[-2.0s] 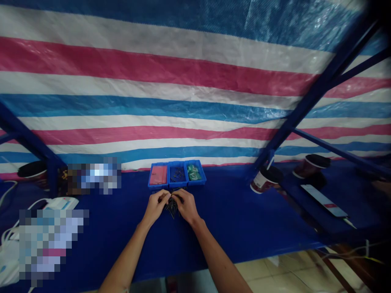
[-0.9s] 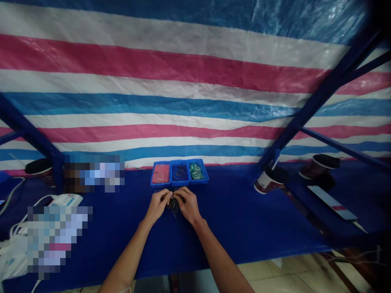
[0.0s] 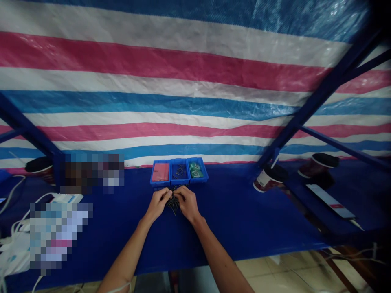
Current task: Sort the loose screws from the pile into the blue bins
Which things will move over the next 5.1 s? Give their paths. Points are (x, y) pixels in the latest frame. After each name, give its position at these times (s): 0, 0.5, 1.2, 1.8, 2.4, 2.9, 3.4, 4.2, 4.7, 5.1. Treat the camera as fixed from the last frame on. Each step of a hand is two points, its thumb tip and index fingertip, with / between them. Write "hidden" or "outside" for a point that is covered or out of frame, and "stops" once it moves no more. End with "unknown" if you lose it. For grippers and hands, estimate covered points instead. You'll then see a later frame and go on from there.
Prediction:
right hand: (176, 193)/(173, 196) (181, 189)/(179, 193) (193, 195)/(191, 197) (188, 208)/(186, 202) (193, 201)/(190, 202) (194, 201)/(191, 200) (196, 201)/(192, 202) (179, 193)/(176, 193) (178, 194)/(176, 196) (178, 195)/(175, 198)

